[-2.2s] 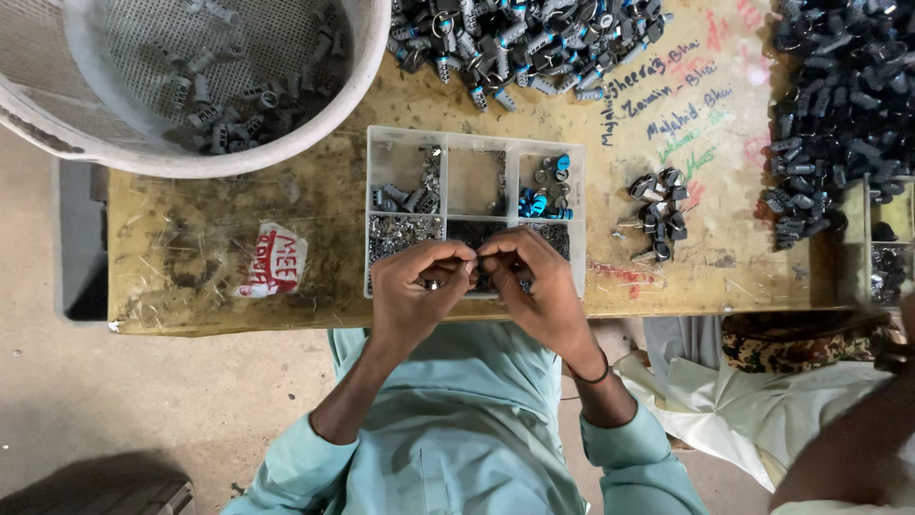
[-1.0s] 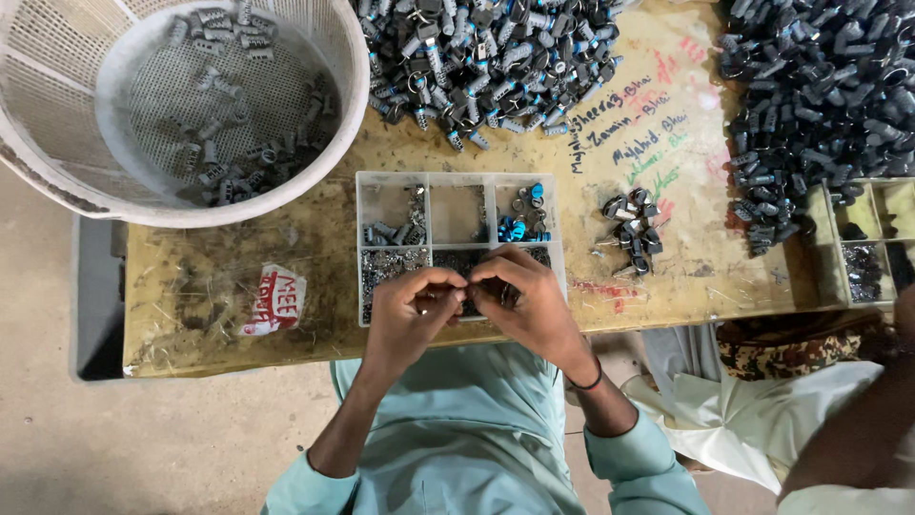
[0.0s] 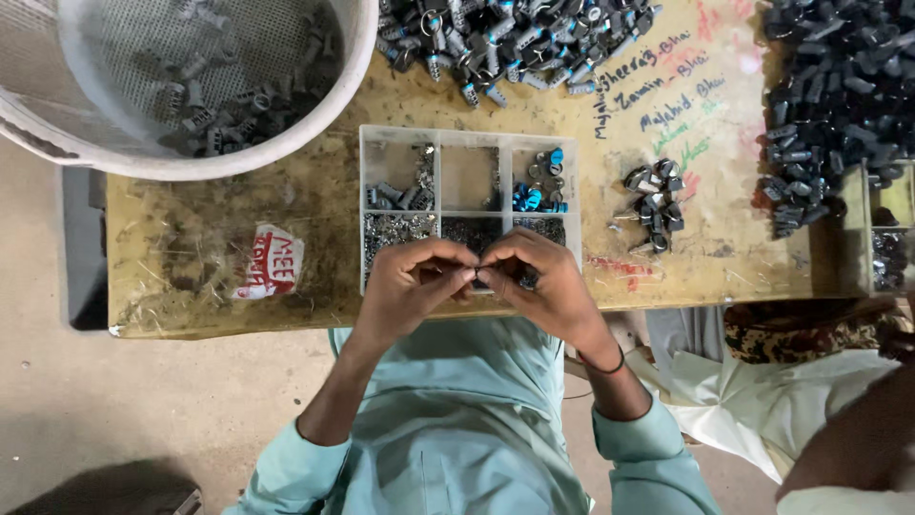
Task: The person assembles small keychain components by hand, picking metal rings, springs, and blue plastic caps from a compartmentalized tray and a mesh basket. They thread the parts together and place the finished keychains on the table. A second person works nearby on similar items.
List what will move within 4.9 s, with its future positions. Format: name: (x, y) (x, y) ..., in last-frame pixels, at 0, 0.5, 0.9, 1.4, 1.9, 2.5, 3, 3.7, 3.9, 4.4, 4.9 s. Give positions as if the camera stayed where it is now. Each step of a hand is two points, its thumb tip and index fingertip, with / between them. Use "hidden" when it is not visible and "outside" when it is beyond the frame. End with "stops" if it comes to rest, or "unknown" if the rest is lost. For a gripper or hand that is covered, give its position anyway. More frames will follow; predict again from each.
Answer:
grey lock cylinder: (392, 193) (392, 193) (392, 193) (392, 193) (392, 193) (392, 193) (392, 193) (392, 193) (392, 193) (405, 153) (480, 260)
small metal lock piece: (476, 269) (471, 259) (469, 261) (475, 263) (505, 270) (502, 277) (483, 292) (464, 291) (463, 290) (451, 289) (468, 280)
left hand: (467, 274)/(471, 264) (465, 264)/(468, 259) (468, 265)/(468, 262) (474, 271)/(473, 267) (494, 270)/(503, 267) (493, 281)/(499, 273) (480, 297)/(486, 299) (461, 298)/(466, 296) (458, 296)/(463, 299) (446, 296)/(450, 288) (462, 281)/(465, 279)
right hand: (484, 274)/(487, 260) (484, 262)/(486, 244) (530, 258)/(532, 243) (539, 253)/(545, 236) (512, 283)/(517, 272) (510, 288)/(509, 282) (503, 301)/(489, 289) (492, 292)/(472, 284) (476, 285)/(467, 271) (403, 172)/(400, 151) (494, 266)/(480, 237)

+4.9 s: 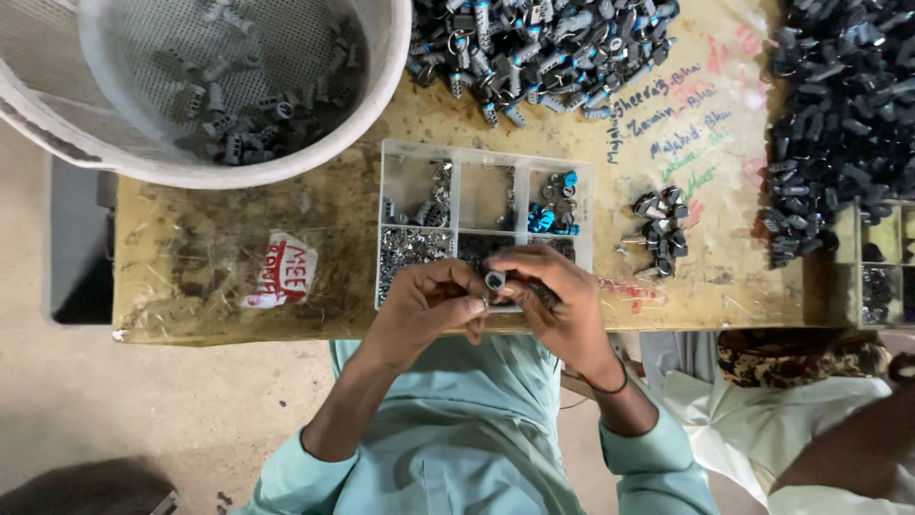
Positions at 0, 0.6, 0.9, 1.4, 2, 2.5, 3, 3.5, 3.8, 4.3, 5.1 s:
grey lock cylinder: (495, 280) (498, 303) (490, 296) (490, 297) (496, 300) (496, 295) (497, 289) (497, 297) (496, 295) (494, 295) (490, 287)
blue cap: hidden hidden hidden hidden (508, 304) (488, 309) (509, 287) (512, 296) (510, 294) (508, 295) (505, 287)
black-headed keys on a ring: hidden hidden hidden hidden hidden hidden hidden hidden (660, 176) (618, 174) (622, 194)
left hand: (478, 302)/(482, 301) (485, 308)/(477, 310) (485, 298)/(478, 297) (484, 299)/(485, 287) (477, 323)/(495, 304) (482, 319)/(485, 309) (503, 292)/(510, 273) (507, 307)/(511, 284) (506, 303)/(510, 281) (505, 304)/(509, 282) (500, 296)/(503, 273)
right hand: (508, 287)/(499, 260) (530, 310)/(497, 290) (522, 314)/(498, 282) (571, 188)/(578, 175) (520, 304)/(509, 298) (502, 311)/(499, 281) (647, 216)/(648, 192) (634, 212)/(638, 181) (690, 189)/(713, 155) (630, 213)/(609, 175) (611, 203)/(615, 190)

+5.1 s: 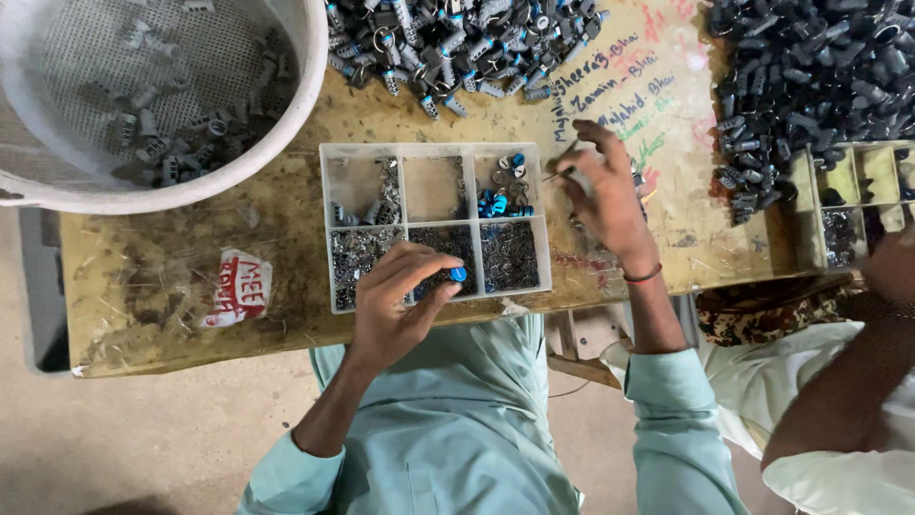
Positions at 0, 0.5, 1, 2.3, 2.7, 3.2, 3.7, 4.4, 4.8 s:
grey lock cylinder: (445, 276) (436, 283) hidden (593, 168) stops
blue cap: (457, 273) (445, 281) (465, 321) (582, 168) stops
black-headed keys on a ring: (570, 169) (482, 285) (450, 298) (569, 179) stops
small metal lock piece: hidden hidden hidden (402, 290) (453, 280) (452, 289) (438, 281) (432, 279) (441, 279)
left hand: (455, 283)/(454, 260) (436, 291)/(439, 263) (451, 334)/(460, 306) (397, 293)/(394, 279) (440, 286)/(446, 272) (439, 293)/(441, 281) (426, 282)/(426, 268) (431, 283)/(432, 281) (438, 285)/(438, 275)
right hand: (562, 179)/(563, 166) (482, 295)/(479, 272) (480, 330)/(451, 269) (452, 263)/(449, 253) (463, 283)/(454, 287) (454, 286)/(454, 292) (446, 287)/(444, 273) (498, 255)/(495, 238) (523, 259)/(528, 252)

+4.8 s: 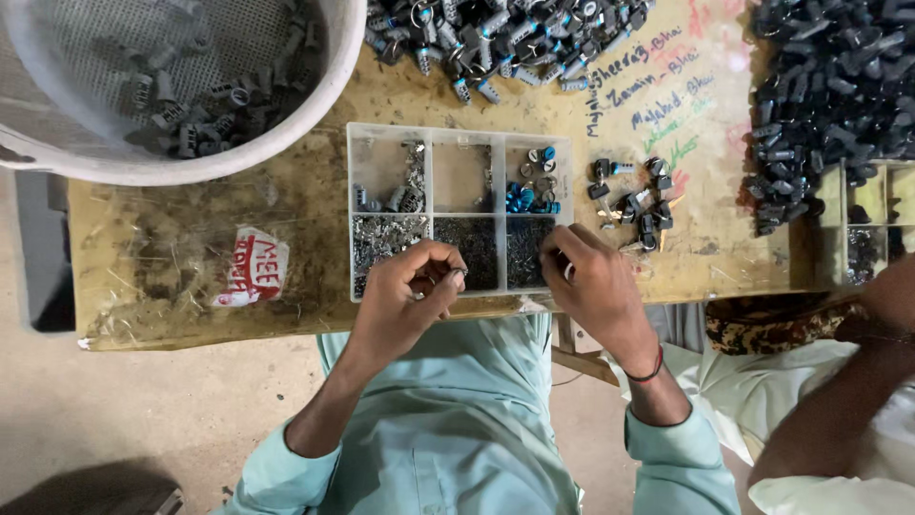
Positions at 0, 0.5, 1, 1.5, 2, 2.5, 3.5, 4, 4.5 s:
grey lock cylinder: (396, 199) (396, 199) (396, 199) (396, 199) (396, 199) (396, 199) (420, 179) (460, 281) (458, 285)
small metal lock piece: (462, 273) (480, 295) (463, 282) (457, 282) (466, 290) (461, 302) (443, 282) (450, 291) (448, 288)
left hand: (459, 279)/(459, 269) (474, 292)/(480, 286) (452, 287)/(455, 278) (447, 280)/(450, 274) (456, 291)/(460, 280) (456, 306)/(463, 301) (438, 285)/(443, 281) (444, 294)/(443, 295) (444, 292)/(436, 297)
right hand: (545, 258)/(552, 251) (490, 306)/(495, 296) (474, 289)/(474, 282) (466, 294)/(469, 293) (473, 298)/(474, 296) (478, 309)/(472, 292) (430, 196)/(402, 167) (481, 285)/(456, 261) (484, 287)/(457, 267)

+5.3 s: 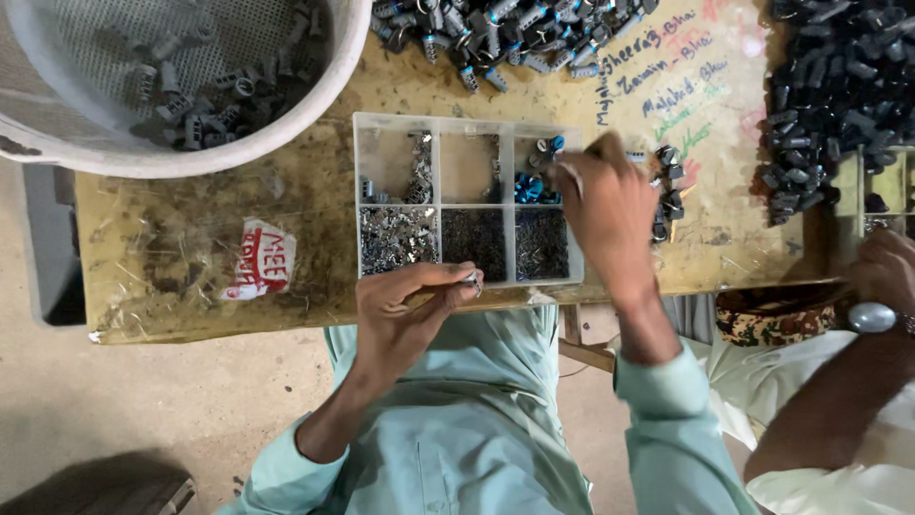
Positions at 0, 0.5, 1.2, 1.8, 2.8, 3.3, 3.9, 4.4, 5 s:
blue cap: hidden (569, 165) (492, 289) (497, 276) (482, 299) (485, 301) hidden hidden hidden
black-headed keys on a ring: (608, 167) (608, 167) (608, 167) (633, 163) (501, 283) (496, 290) hidden hidden hidden
left hand: (466, 288)/(465, 271) (471, 282)/(478, 275) (482, 297)/(487, 260) (488, 278)/(500, 258) (476, 309)/(481, 284) (479, 315)/(479, 286) (415, 272)/(396, 280) (399, 280)/(402, 253) (406, 257)/(400, 252)
right hand: (561, 180)/(554, 165) (577, 162)/(571, 147) (495, 291)/(502, 265) (614, 176)/(640, 153) (477, 330)/(506, 273) (495, 335)/(519, 284) (531, 226)/(546, 172) (496, 268)/(477, 236) (484, 254)/(483, 238)

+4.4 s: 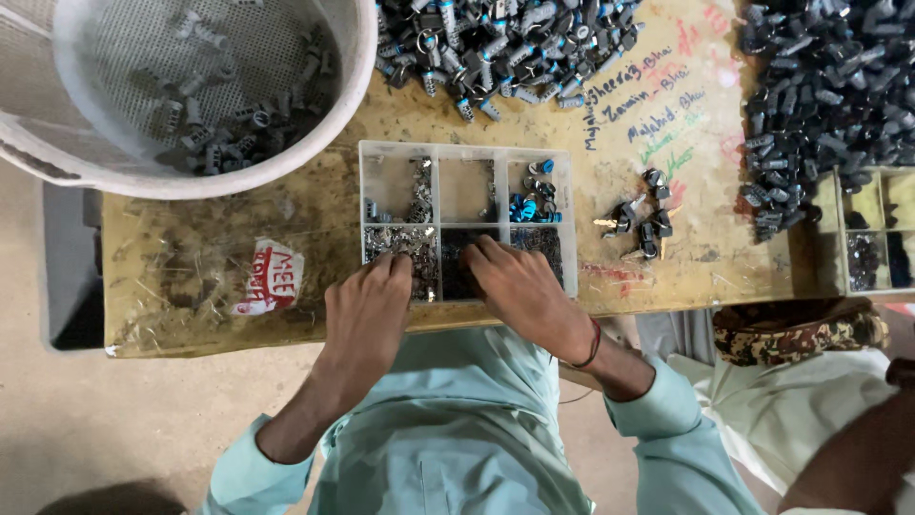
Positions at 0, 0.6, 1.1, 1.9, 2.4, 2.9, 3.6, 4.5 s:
small metal lock piece: hidden hidden (443, 283) (489, 301) (484, 306) (483, 314) (491, 300) (494, 304)
left hand: (400, 297)/(403, 271) (407, 274)/(401, 270) (440, 285)/(438, 279) (476, 302)/(482, 290) (474, 305)/(483, 292) (478, 318)/(481, 316) (483, 302)/(484, 294) (485, 304)/(489, 298)
right hand: (493, 285)/(474, 254) (481, 271)/(480, 256) (498, 263)/(494, 257) (496, 300)/(489, 303) (489, 312)/(489, 302) (525, 298)/(519, 284) (547, 267)/(547, 256) (501, 313)/(505, 299)

